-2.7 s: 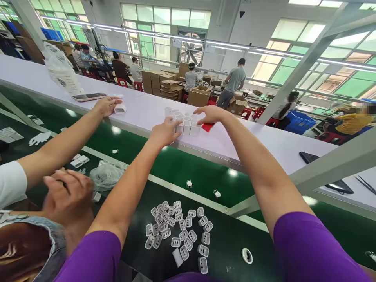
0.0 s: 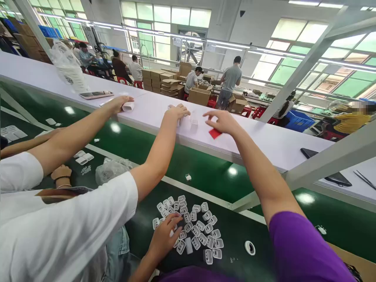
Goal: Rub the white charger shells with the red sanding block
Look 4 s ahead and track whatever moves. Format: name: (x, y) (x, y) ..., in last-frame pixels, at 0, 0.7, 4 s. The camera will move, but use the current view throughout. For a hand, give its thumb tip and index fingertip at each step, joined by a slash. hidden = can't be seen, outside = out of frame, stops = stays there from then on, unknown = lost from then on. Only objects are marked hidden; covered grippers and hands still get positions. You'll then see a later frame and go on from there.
red sanding block: (215, 133) (230, 143) outside
white charger shell: (194, 125) (218, 126) hidden
left hand: (179, 225)/(184, 220) (209, 131)/(202, 128) unknown
right hand: (207, 122)/(202, 117) (220, 130)/(217, 128) (231, 270)/outside

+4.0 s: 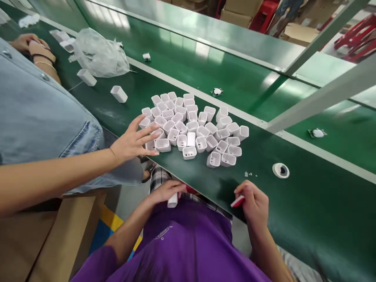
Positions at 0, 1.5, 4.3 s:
red sanding block: (238, 201) (230, 202) (220, 188)
white charger shell: hidden (196, 169) (116, 91)
right hand: (245, 182)/(234, 194) (234, 176)/(225, 198) (220, 177)/(220, 187)

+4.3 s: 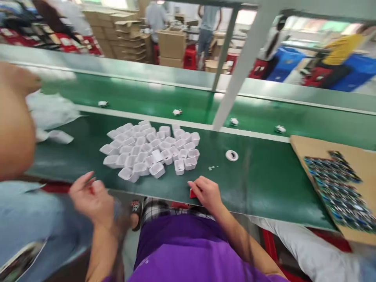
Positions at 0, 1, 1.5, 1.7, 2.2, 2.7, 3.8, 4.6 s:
red sanding block: (193, 193) (199, 195) (233, 198) (237, 203) (232, 199) (233, 197) (221, 201) (215, 201)
white charger shell: hidden (135, 188) (212, 195) (216, 195) (214, 194) (211, 193) (202, 193) (200, 194)
left hand: (102, 181)/(95, 175) (133, 191)/(121, 179) (216, 196)/(213, 178) (228, 204)/(221, 181) (219, 204)/(220, 182) (216, 199)/(212, 179) (208, 201)/(206, 187) (210, 215)/(204, 191)
right hand: (189, 182)/(194, 192) (192, 196)/(192, 193) (227, 195)/(222, 189) (234, 198)/(228, 192) (229, 195)/(225, 189) (227, 193)/(225, 186) (216, 200)/(215, 192) (205, 203)/(205, 192)

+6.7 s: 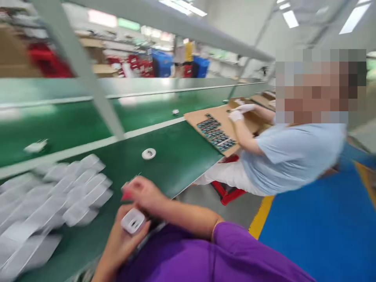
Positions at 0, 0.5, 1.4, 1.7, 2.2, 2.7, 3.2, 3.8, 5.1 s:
red sanding block: (127, 193) (104, 232) (135, 221) (131, 221) (134, 220) (136, 217) (136, 218) (135, 212) (136, 220)
white charger shell: (133, 222) (102, 242) hidden hidden hidden hidden hidden hidden hidden
white charger shell: hidden outside outside outside outside outside (95, 245) (113, 221) (115, 226)
left hand: (149, 219)/(136, 211) (100, 253)/(106, 229) unknown
right hand: (116, 191)/(131, 195) (86, 229)/(101, 226) (121, 226)/(129, 220) (120, 224)/(126, 222) (121, 222)/(127, 221) (126, 218)/(129, 219) (130, 211)/(131, 212) (128, 213)/(126, 212) (129, 229)/(127, 219)

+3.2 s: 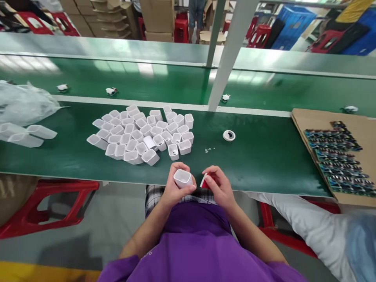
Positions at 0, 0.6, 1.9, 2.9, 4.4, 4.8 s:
red sanding block: (206, 181) (208, 177) (207, 183) (210, 179) (214, 177) (209, 171)
white charger shell: (183, 179) (195, 172) (193, 176) (197, 176) (198, 176) (198, 179)
left hand: (195, 186)/(185, 170) (197, 179)/(197, 158) (203, 186)/(197, 171) (202, 183)/(201, 172) (205, 183)/(201, 171) (203, 184)/(198, 173)
right hand: (206, 174)/(202, 174) (205, 174)/(200, 171) (199, 185)/(201, 178) (203, 177)/(208, 179) (212, 165)/(212, 171) (207, 159)/(210, 166)

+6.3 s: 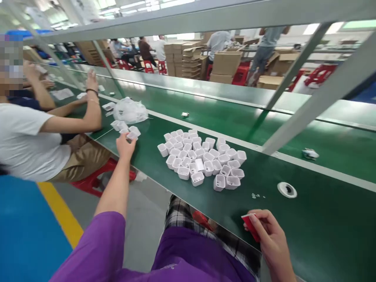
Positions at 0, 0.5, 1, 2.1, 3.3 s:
red sanding block: (251, 227) (248, 226) (258, 223) (243, 227) (245, 216)
white charger shell: (163, 150) (162, 149) (167, 178) (217, 214) (231, 220)
left hand: (135, 139)/(131, 134) (164, 152)/(158, 139) (171, 183)/(162, 169) (227, 223)/(220, 201) (237, 233)/(236, 208)
right hand: (249, 213)/(250, 219) (247, 214)/(247, 219) (252, 212)/(252, 214) (237, 222)/(235, 223) (243, 209)/(243, 216)

